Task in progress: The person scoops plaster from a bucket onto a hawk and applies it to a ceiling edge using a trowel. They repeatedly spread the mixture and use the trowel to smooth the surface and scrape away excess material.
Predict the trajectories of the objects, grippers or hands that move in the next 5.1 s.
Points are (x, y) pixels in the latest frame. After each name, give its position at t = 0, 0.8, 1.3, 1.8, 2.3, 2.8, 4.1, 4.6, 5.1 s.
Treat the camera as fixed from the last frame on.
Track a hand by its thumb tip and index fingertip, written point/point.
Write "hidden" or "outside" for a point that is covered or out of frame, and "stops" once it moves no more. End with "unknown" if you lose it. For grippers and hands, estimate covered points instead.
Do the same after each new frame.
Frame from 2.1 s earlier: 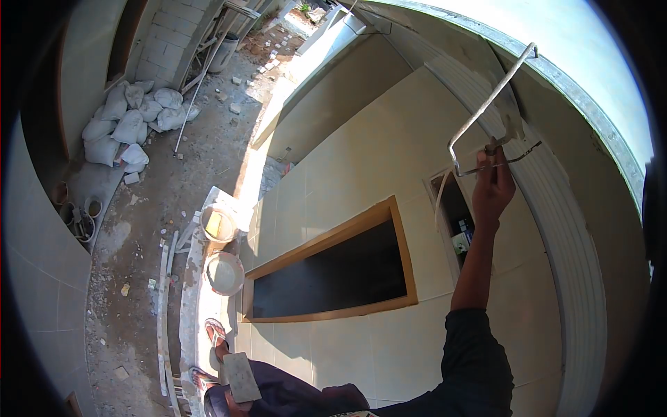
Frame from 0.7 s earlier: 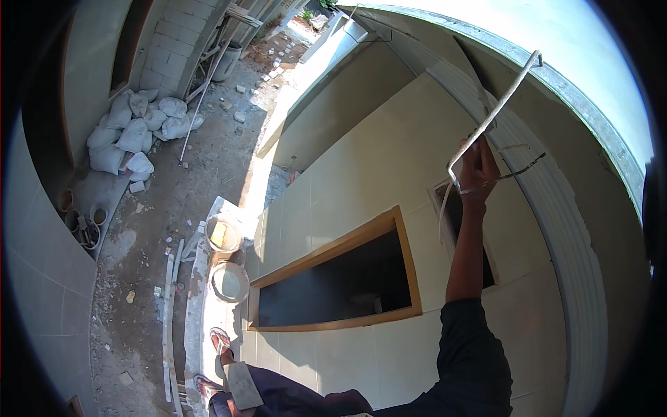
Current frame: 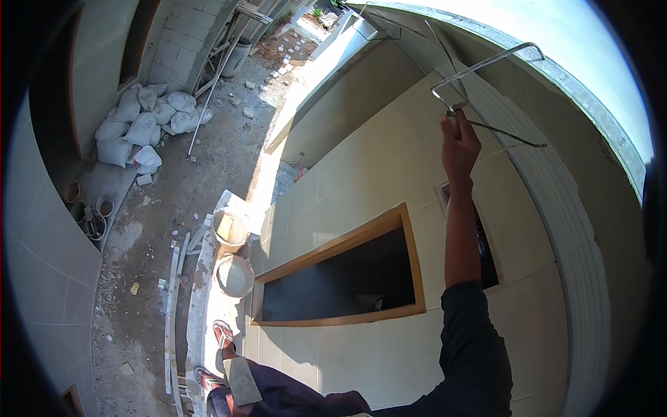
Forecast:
pointed steel trowel with wooden handle: (459, 85) (334, 242) (261, 348) (262, 299) (230, 282) (238, 288) (251, 282) (235, 293) (205, 307)
rectangular plastering hawk: hidden (243, 356) (218, 335) (211, 368) (234, 385) (228, 364) (217, 296) (215, 285) (185, 306)
right hand: (444, 116)/(455, 106) (352, 283)/(343, 276) (297, 344)/(294, 358) (271, 307)/(276, 306) (234, 289)/(236, 289) (244, 291)/(246, 296) (263, 294)/(259, 299) (239, 316)/(242, 312) (219, 342)/(219, 332)

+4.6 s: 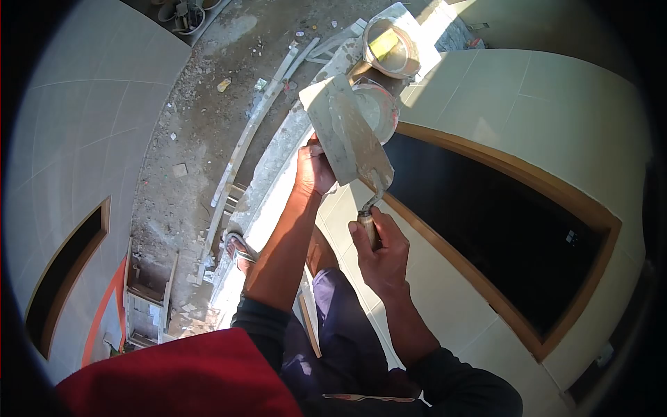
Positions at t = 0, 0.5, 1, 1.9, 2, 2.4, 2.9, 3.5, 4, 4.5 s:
pointed steel trowel with wooden handle: (373, 172) (292, 209) (121, 275) outside (550, 416) hidden hidden hidden hidden hidden
rectangular plastering hawk: (338, 129) (256, 158) (107, 278) (61, 365) (79, 381) outside outside outside outside outside
left hand: (325, 142)/(331, 117) (243, 179)/(246, 149) (100, 284)/(95, 259) (66, 373)/(54, 354) (77, 384)/(65, 367) outside outside outside outside outside
right hand: (357, 223)/(365, 215) (289, 293)/(300, 265) (166, 321)/(151, 299) outside outside unknown

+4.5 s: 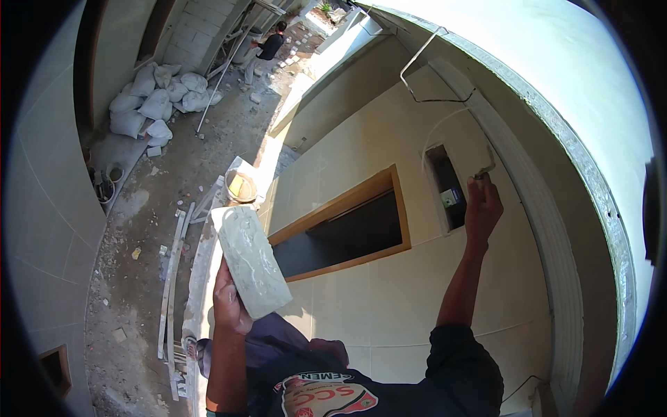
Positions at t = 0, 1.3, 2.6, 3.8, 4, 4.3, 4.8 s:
pointed steel trowel with wooden handle: (485, 149) (471, 198) (455, 115) (469, 94) (467, 93) (464, 87) hidden
rectangular plastering hawk: (251, 262) (352, 183) (371, 151) (435, 64) (432, 67) (440, 59) (464, 71)
left hand: (241, 279)/(233, 242) (333, 197)/(343, 160) (364, 162)/(357, 130) (434, 81)/(430, 52) (431, 77)/(430, 61) (444, 63)/(438, 53) (471, 76)/(451, 58)
right hand: (472, 177)/(481, 169) (454, 227)/(462, 212) (466, 117)/(456, 118) (478, 80)/(470, 72) (476, 80)/(469, 72) (478, 80)/(468, 69) (488, 70)/(461, 56)

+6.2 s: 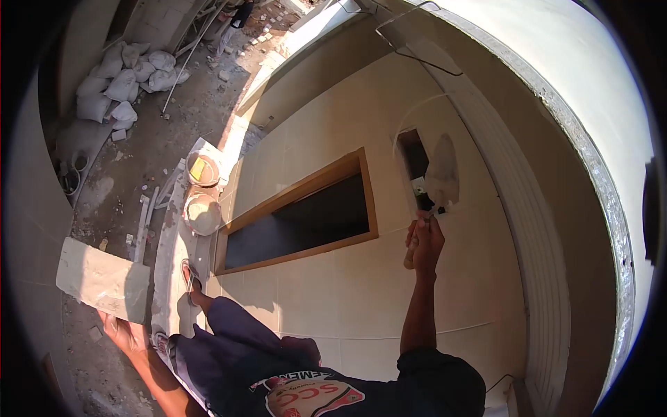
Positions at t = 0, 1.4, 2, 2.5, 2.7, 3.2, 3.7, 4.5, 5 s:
pointed steel trowel with wooden handle: (441, 190) (452, 104) (528, 191) (453, 88) (484, 109) (483, 162) (475, 188) (427, 98) (414, 151)
rectangular plastering hawk: (103, 279) (97, 307) (100, 304) (104, 304) (105, 307) (108, 305) (108, 313) (110, 315) (112, 318)
left hand: (113, 311)/(99, 279) (108, 335)/(93, 307) (109, 332)/(94, 305) (113, 333)/(97, 304) (114, 335)/(97, 306) (116, 333)/(101, 304) (117, 338)/(102, 314) (119, 341)/(104, 316) (120, 345)/(104, 320)
right hand: (422, 217)/(416, 212) (430, 140)/(439, 132) (476, 207)/(485, 194) (431, 118)/(443, 109) (453, 139)/(464, 130) (453, 206)/(462, 192) (454, 223)/(435, 206) (414, 93)/(384, 94) (391, 169)/(394, 162)

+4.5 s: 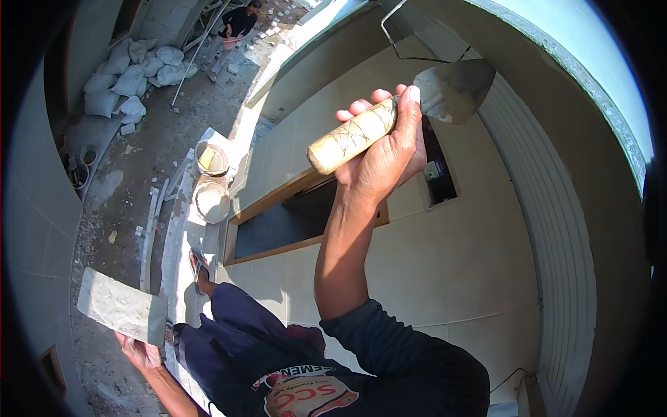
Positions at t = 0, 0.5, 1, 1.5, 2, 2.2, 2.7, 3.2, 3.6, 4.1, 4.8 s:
pointed steel trowel with wooden handle: (436, 98) (423, 146) (477, 66) (406, 137) (272, 263) (272, 230) (343, 185) (450, 145) (441, 152) (408, 118) (412, 10)
rectangular plastering hawk: (122, 306) (124, 309) (129, 294) (153, 244) (166, 200) (194, 199) (237, 175) (286, 177) (285, 166) (344, 58) (431, 72)
left hand: (131, 331)/(115, 308) (132, 335)/(115, 311) (135, 322)/(119, 294) (153, 279)/(144, 234) (162, 236)/(156, 183) (182, 235)/(179, 179) (221, 196)/(219, 145) (273, 190)/(274, 154) (271, 184)/(274, 145) (319, 64)/(340, 40) (400, 89)/(432, 47)
right hand: (423, 93)/(394, 93) (400, 164)/(403, 157) (455, 97)/(464, 93) (390, 184)/(394, 171) (303, 263)/(301, 256) (292, 240)/(289, 234) (363, 203)/(357, 189) (428, 173)/(439, 160) (424, 174)/(432, 177) (399, 141)/(405, 142) (418, 74)/(424, 67)

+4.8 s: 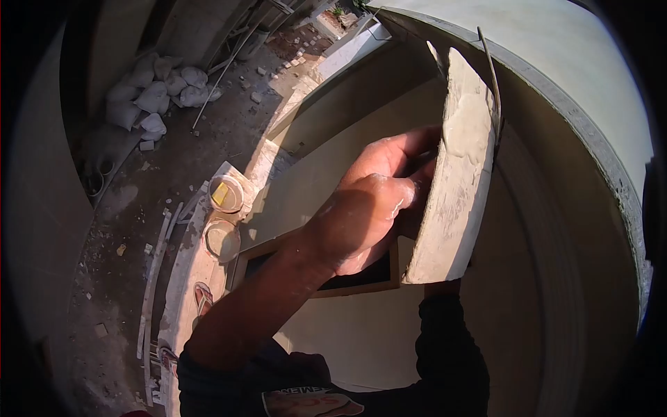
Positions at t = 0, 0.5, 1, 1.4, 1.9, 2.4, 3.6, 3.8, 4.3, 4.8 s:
pointed steel trowel with wooden handle: (437, 60) (445, 62) (454, 63) (461, 64) (470, 67) (452, 112) (486, 131) (422, 135) (252, 256) (241, 273)
rectangular plastering hawk: (456, 172) (466, 187) (468, 190) (464, 197) (466, 200) (345, 191) (167, 306) (175, 304) (186, 291) (210, 301)
left hand: (419, 198)/(461, 134) (430, 217)/(467, 153) (422, 235)/(468, 156) (424, 235)/(460, 159) (430, 237)/(462, 160) (317, 219)/(336, 159) (157, 328)/(154, 300) (167, 326)/(163, 288) (178, 316)/(175, 277) (193, 291)/(202, 269)
right hand: (439, 135)/(446, 126) (461, 139)/(464, 132) (463, 149)/(464, 138) (463, 166)/(466, 151) (462, 157)/(467, 144) (439, 129)/(443, 125) (474, 174)/(474, 159) (428, 176)/(422, 168) (275, 289)/(277, 272) (260, 303)/(263, 292)

